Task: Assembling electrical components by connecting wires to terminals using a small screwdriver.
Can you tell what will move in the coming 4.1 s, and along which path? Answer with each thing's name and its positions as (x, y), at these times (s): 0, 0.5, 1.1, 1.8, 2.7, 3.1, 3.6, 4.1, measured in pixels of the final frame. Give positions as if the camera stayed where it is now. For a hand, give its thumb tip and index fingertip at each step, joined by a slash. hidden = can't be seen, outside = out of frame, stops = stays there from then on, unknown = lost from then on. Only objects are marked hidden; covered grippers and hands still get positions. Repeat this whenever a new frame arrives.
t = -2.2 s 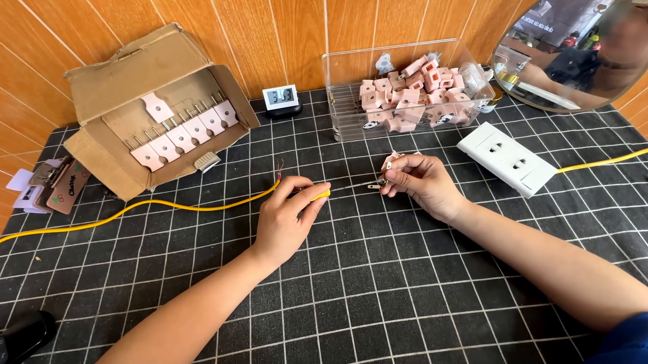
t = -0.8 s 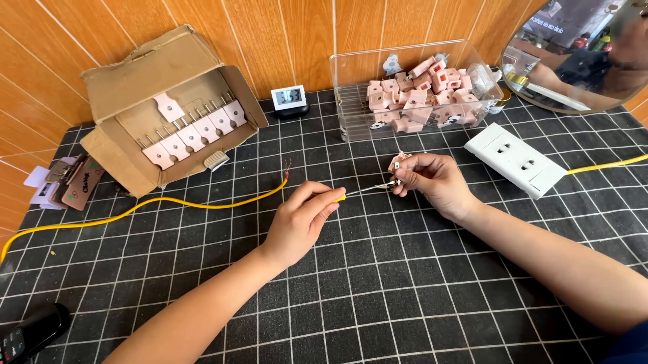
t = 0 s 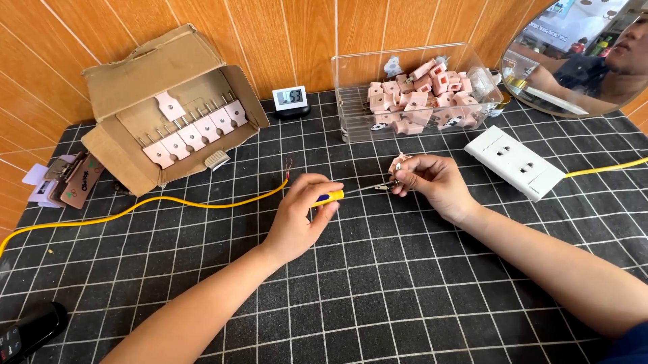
left hand: (334, 200)/(341, 187) (337, 201)/(342, 187) (335, 198)/(335, 184) (335, 196)/(337, 187) (332, 196)/(338, 186) (331, 195)/(335, 184) (324, 198)/(320, 191) (276, 192)/(272, 193)

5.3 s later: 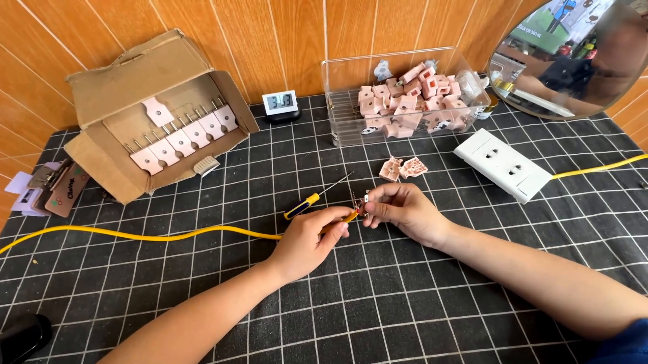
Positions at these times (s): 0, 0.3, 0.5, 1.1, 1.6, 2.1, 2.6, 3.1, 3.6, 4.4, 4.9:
pair of metal plug prongs: (364, 204) (368, 200) (370, 199) (371, 202) (368, 206) (369, 208) (381, 191) (376, 197) stops
left hand: (345, 223)/(353, 214) (343, 222)/(353, 210) (340, 220)/(354, 208) (339, 225)/(355, 218) (335, 228)/(353, 222) (341, 232)/(357, 228) (339, 229)/(341, 219) (339, 228)/(348, 221) (332, 223)/(343, 217) (336, 227)/(348, 222) (320, 209)/(322, 200)
right hand: (367, 207)/(363, 203) (370, 202)/(365, 199) (372, 199)/(369, 195) (374, 196)/(369, 194) (370, 203)/(366, 200) (368, 206)/(365, 204) (383, 183)/(378, 182) (381, 190)/(375, 191) (379, 192)/(373, 193) (376, 197)/(372, 194) (378, 192)/(375, 189)

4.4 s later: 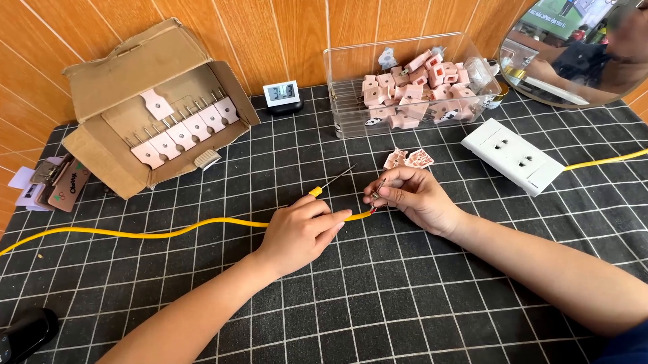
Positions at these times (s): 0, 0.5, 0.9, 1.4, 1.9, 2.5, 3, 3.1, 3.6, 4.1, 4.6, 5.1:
yellow-handled screwdriver: (316, 191) (320, 190) (319, 182) (320, 198) (323, 199) (325, 197) (322, 200) (322, 201) (331, 243) (329, 240) (321, 223) (321, 234)
yellow cable with stripped end: (196, 224) (197, 231) (195, 231) (195, 229) (195, 229) (196, 228) (196, 229) (196, 224) (194, 228) (193, 227) (192, 229) (187, 214)
left hand: (339, 222)/(350, 216) (322, 203)/(324, 194) (313, 185)/(317, 176) (318, 193)/(322, 192) (322, 201)/(328, 194) (322, 202)/(326, 194) (333, 217)/(321, 197) (330, 212)/(319, 200) (331, 229)/(333, 224) (328, 224)/(335, 216) (330, 221)/(343, 209) (326, 219)/(337, 209)
right hand: (379, 191)/(376, 187) (382, 186)/(378, 183) (384, 180)/(383, 177) (382, 181)/(382, 179) (381, 181)/(381, 177) (379, 182)/(379, 178) (385, 178)/(384, 176) (386, 178)/(384, 176) (383, 186)/(378, 188) (383, 186)/(377, 188) (389, 181)/(382, 183) (384, 186)/(377, 183)

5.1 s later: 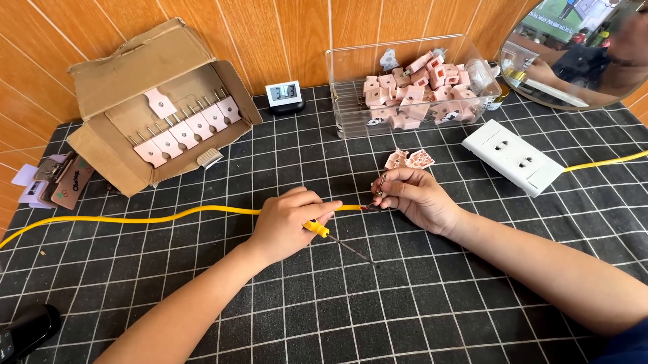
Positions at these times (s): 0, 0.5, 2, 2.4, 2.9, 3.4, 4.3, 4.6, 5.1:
yellow-handled screwdriver: (322, 232) (323, 232) (313, 203) (319, 186) (315, 190) (319, 197) (330, 202) (329, 204) (338, 205)
yellow cable with stripped end: (189, 211) (186, 205) (199, 229) stops
left hand: (327, 217)/(337, 208) (325, 212)/(332, 207) (323, 207)/(323, 191) (318, 192)/(321, 177) (311, 188)/(316, 186) (315, 193)/(319, 193) (329, 212)/(334, 200) (331, 214)/(330, 202) (333, 216)/(342, 206)

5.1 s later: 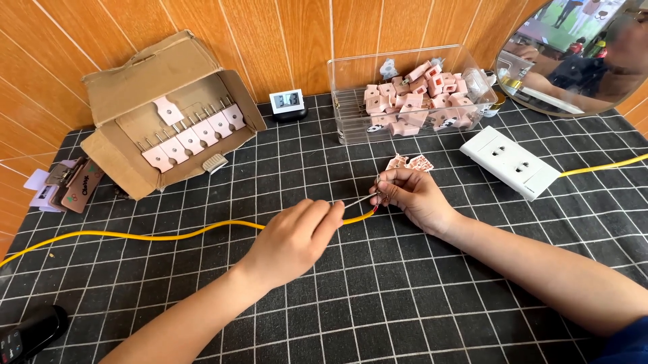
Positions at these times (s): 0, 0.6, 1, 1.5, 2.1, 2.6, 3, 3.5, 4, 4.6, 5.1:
yellow-handled screwdriver: (339, 207) (306, 191) stops
pair of metal plug prongs: (379, 191) (378, 189) (380, 189) (376, 185) (375, 185) (374, 184) (375, 185) (370, 180) (369, 180) (369, 182) (375, 195)
pink plug casing half: (419, 164) (419, 164) (419, 164) (419, 164) (419, 164) (410, 166) (404, 167) (389, 175) (387, 176) (386, 195) (385, 199)
left hand: (334, 219)/(343, 208) (306, 196)/(309, 186) (342, 228)/(343, 221) (339, 224)/(342, 219) (338, 225)/(341, 220) (338, 225)/(342, 220) (337, 226)/(342, 220) (338, 222)/(343, 216) (338, 221)/(343, 215) (338, 221)/(343, 215) (343, 228)/(351, 220)
right hand: (377, 185)/(372, 183) (379, 182)/(375, 180) (381, 181)/(377, 181) (387, 177)/(382, 169) (383, 193)/(381, 166) (388, 187)/(386, 165) (400, 181)/(403, 147) (383, 192)/(388, 147) (378, 199)/(383, 154) (370, 207)/(368, 176) (370, 202)/(358, 199)

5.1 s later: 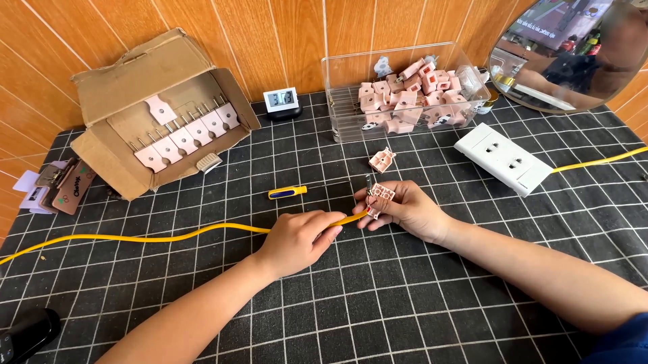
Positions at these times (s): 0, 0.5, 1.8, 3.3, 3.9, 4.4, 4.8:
pair of metal plug prongs: (370, 192) (374, 190) (367, 178) (368, 183) (369, 183) stops
pink plug casing half: (380, 196) (384, 189) (409, 161) stops
right hand: (365, 200)/(353, 196) (373, 191)/(359, 181) (398, 164)/(391, 157) (377, 186)/(375, 183) (374, 188)/(372, 183) (375, 189)/(371, 189) (377, 190)/(375, 189)

